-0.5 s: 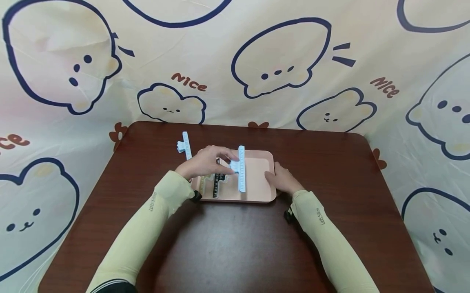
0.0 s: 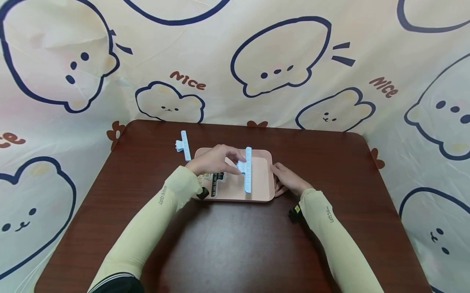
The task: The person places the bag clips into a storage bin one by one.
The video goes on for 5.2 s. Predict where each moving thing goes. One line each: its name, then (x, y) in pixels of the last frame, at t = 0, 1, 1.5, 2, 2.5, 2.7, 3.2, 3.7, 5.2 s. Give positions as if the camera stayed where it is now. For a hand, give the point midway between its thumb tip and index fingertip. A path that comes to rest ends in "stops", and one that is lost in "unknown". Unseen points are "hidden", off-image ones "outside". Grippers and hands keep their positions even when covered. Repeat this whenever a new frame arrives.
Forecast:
light blue bag clip: (248, 169) (257, 174) (260, 176) (263, 178) stops
left hand: (238, 169) (249, 173) (252, 175) (255, 178) (256, 177) (257, 178) (257, 178) (256, 179) (249, 163)

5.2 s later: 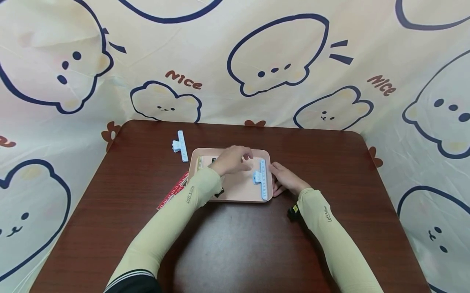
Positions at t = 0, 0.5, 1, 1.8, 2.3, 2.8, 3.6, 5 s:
red patterned bag clip: (173, 191) (173, 191) (173, 191) (176, 188) (168, 186) (167, 182) (169, 182) (187, 176)
left hand: (247, 163) (218, 151) (184, 163) (177, 194) (162, 191) (164, 185) (162, 183) (178, 178)

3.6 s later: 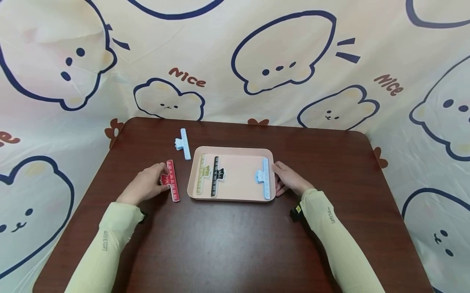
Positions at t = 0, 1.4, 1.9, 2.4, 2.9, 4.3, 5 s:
red patterned bag clip: (171, 180) (190, 174) (202, 173) (213, 171) (225, 170) (244, 176) (247, 174)
left hand: (164, 181) (180, 177) (192, 176) (203, 175) (215, 173) (235, 178) (239, 176)

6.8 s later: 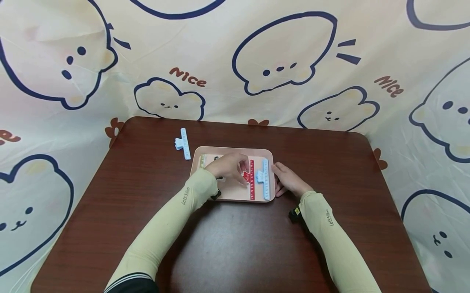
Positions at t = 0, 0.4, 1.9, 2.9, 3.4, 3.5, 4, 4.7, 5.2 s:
light blue bag clip: (184, 144) (184, 144) (186, 145) (186, 144) (183, 140) (182, 139) (188, 139) (212, 155) (219, 156)
left hand: (242, 178) (242, 179) (183, 137) (179, 143) (175, 140) (175, 139) (181, 140) (205, 157) (211, 159)

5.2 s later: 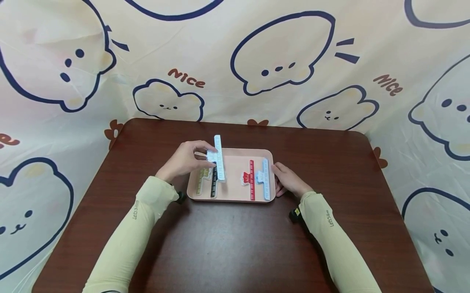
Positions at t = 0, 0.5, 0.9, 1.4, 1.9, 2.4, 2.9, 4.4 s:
light blue bag clip: (218, 157) (221, 163) (220, 161) (222, 163) (227, 168) (231, 172) (232, 172) (238, 179)
left hand: (211, 160) (214, 164) (213, 162) (215, 165) (219, 168) (223, 171) stops

